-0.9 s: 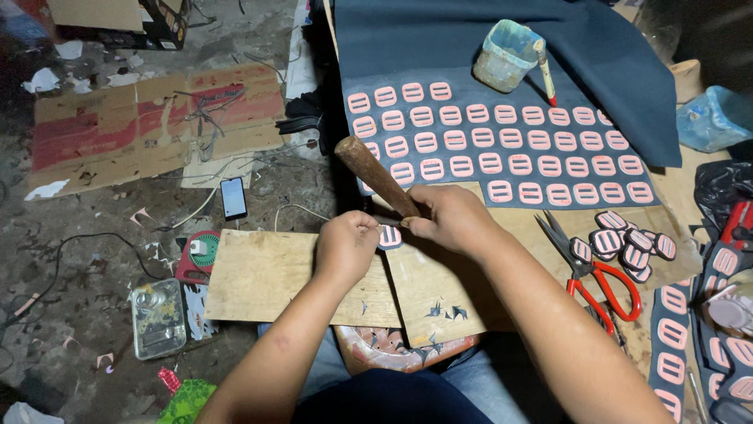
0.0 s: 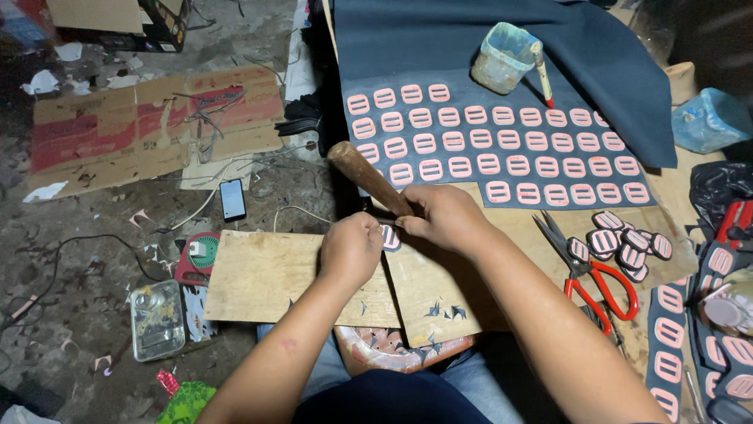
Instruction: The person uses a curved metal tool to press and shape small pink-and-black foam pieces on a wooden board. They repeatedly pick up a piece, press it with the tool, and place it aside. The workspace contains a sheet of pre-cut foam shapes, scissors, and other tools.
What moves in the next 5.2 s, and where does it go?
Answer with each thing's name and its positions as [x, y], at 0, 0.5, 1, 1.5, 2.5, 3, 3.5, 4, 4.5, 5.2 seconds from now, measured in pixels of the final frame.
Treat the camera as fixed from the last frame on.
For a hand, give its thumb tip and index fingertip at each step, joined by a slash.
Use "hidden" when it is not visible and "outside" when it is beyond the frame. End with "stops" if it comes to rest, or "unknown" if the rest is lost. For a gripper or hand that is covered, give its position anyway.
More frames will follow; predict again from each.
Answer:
right hand: [401, 226]/[406, 206] [407, 227]/[411, 208] [408, 226]/[414, 210] [407, 229]/[412, 211] [404, 228]/[410, 208] [407, 231]/[412, 212] [408, 224]/[412, 204] [408, 227]/[413, 207] [409, 230]/[414, 212] [413, 235]/[419, 217]

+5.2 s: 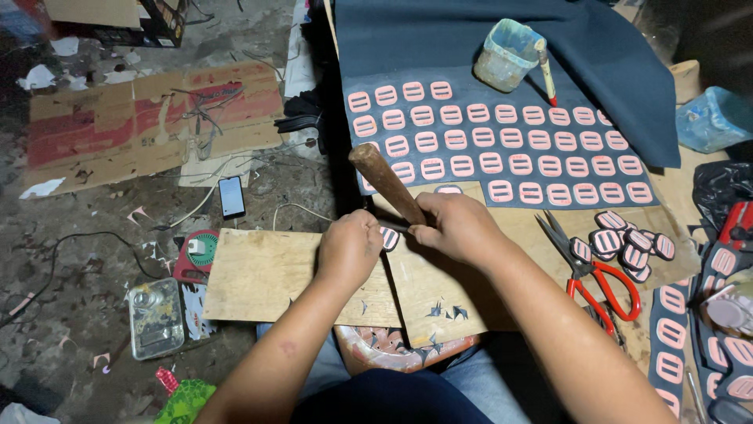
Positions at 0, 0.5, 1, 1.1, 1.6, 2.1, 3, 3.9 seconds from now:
curved metal tool with wooden handle: [394, 191] [384, 183] [381, 190] [386, 192] [388, 191] [497, 222] [445, 333] [359, 333]
pink-and-black foam piece: [387, 238] [387, 237] [389, 236] [390, 238] [392, 237] [386, 244] [355, 317] [351, 328]
left hand: [374, 229]/[372, 226] [387, 234]/[382, 233] [388, 235]/[381, 235] [388, 234]/[380, 234] [387, 237]/[381, 235] [382, 246]/[374, 229] [353, 316]/[347, 310] [350, 354]/[348, 347]
right hand: [414, 236]/[420, 217] [407, 229]/[410, 208] [408, 229]/[412, 210] [411, 234]/[417, 215] [411, 230]/[416, 211] [460, 253]/[462, 235] [437, 375]/[425, 319] [365, 366]/[364, 326]

